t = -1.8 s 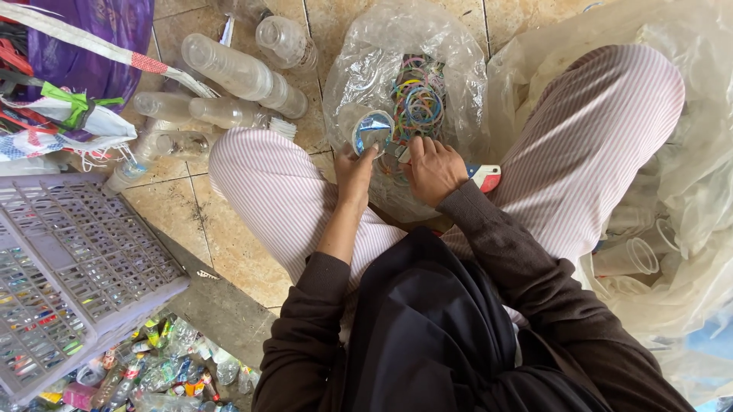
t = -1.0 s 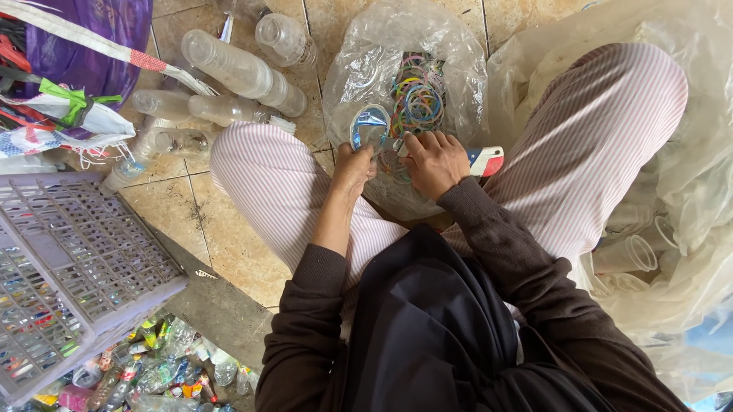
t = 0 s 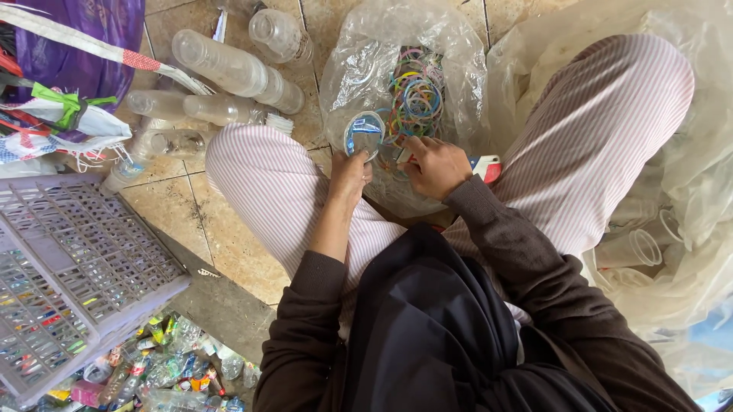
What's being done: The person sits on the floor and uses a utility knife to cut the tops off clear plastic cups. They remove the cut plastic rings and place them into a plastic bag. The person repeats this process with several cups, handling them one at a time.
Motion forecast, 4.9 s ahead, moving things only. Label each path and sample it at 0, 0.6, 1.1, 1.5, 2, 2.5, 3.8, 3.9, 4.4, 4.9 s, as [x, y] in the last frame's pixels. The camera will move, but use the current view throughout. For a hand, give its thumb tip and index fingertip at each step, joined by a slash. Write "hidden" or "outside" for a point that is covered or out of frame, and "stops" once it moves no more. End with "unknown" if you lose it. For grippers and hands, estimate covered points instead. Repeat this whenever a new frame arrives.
clear plastic cup: [360, 132] [363, 135] [365, 120] stops
red, white and blue utility knife: [451, 164] [450, 155] [429, 168] [426, 177] [423, 178] [444, 169] [436, 175] [440, 174] [431, 171] [442, 171]
right hand: [405, 164]/[408, 143] [403, 158]/[397, 127] [403, 154]/[390, 130] [414, 141]/[400, 127] [404, 157]/[398, 135] [400, 160]/[405, 138] [401, 163]/[406, 150] stops

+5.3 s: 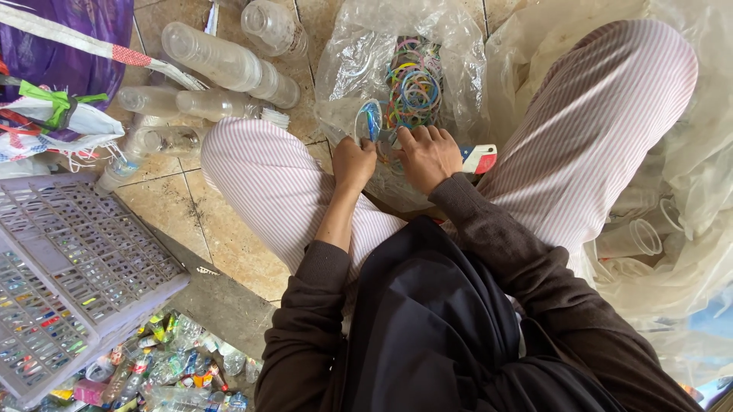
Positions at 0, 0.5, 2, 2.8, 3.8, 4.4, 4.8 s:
red, white and blue utility knife: [442, 150] [426, 172] [451, 145] [447, 153] [421, 167] [431, 163] [432, 158]
left hand: [363, 140]/[364, 153] [365, 140]/[368, 158] [368, 147]/[366, 162] [368, 148]/[360, 155] [374, 132]/[384, 147] [365, 132]/[355, 121] [366, 139]/[357, 136]
right hand: [399, 154]/[405, 137] [411, 136]/[406, 151] [410, 147]/[414, 130] [405, 153]/[400, 116] [401, 133]/[391, 127] [397, 153]/[398, 142] [398, 154]/[398, 141]

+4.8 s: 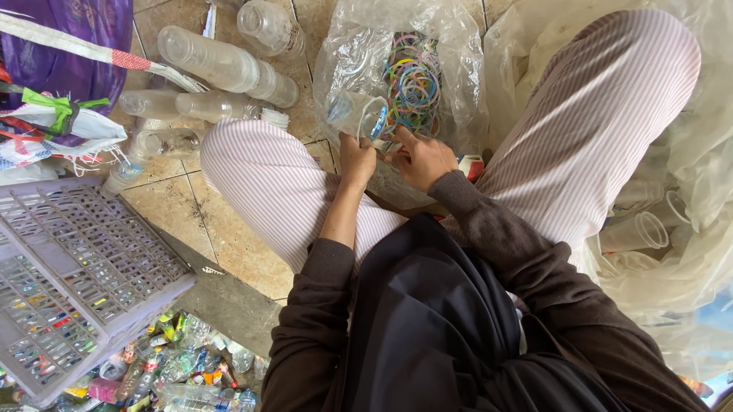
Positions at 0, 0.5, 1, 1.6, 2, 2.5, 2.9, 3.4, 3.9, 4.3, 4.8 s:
clear plastic cup: [359, 116] [352, 122] [362, 118] [359, 115] [349, 117] [357, 122] [357, 125] [356, 123] [366, 118] [377, 114] [398, 112]
red, white and blue utility knife: [431, 157] [438, 148] [429, 159] [429, 159] [428, 157] [448, 139] [458, 128] [447, 144] [419, 132] [422, 139] [436, 127]
left hand: [365, 140]/[356, 137] [358, 146]/[352, 145] [361, 133]/[367, 139] [363, 133]/[359, 137] [354, 134]/[355, 133] [364, 139]/[364, 149] [364, 142]/[362, 153] [362, 140]/[362, 148] [374, 137]/[378, 145] [376, 139]/[375, 143] [414, 142]/[389, 146]
right hand: [397, 153]/[397, 141] [405, 139]/[407, 128] [403, 138]/[400, 134] [401, 143]/[401, 139] [393, 153]/[397, 142] [401, 139]/[415, 126] [404, 134]/[416, 117] [404, 145]/[411, 128] [389, 128]/[413, 130] [411, 135]/[417, 136] [418, 116]/[421, 110]

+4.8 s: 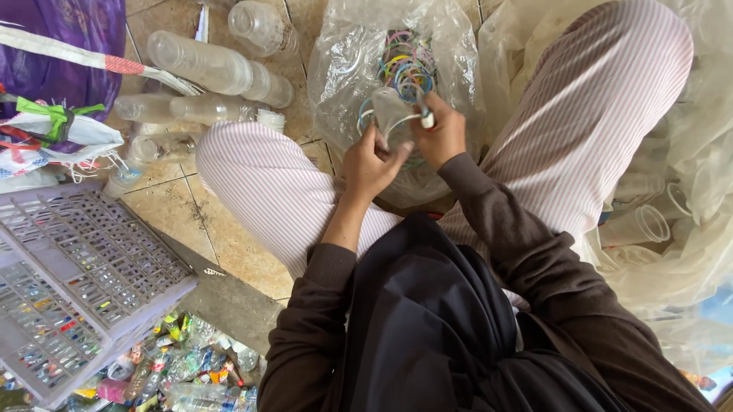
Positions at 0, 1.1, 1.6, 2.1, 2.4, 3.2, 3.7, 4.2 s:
clear plastic cup: [393, 114] [379, 130] [385, 134] [397, 129] [401, 127] [355, 128] [363, 142] [387, 134]
red, white and blue utility knife: [431, 128] [449, 146] [428, 156] [425, 155] [433, 151] [424, 157] [433, 183] [435, 131]
left hand: [409, 144]/[385, 148] [409, 132]/[378, 112] [418, 151]/[378, 99] [392, 132]/[383, 96] [431, 149]/[388, 96] [353, 109]/[341, 117] [337, 115]/[356, 116] [362, 134]/[381, 118]
right hand: [412, 117]/[415, 112] [442, 107]/[448, 103] [386, 150]/[392, 144] [386, 137]/[386, 100] [396, 129]/[410, 79] [411, 143]/[410, 134] [423, 147]/[423, 143] [418, 137]/[426, 108]

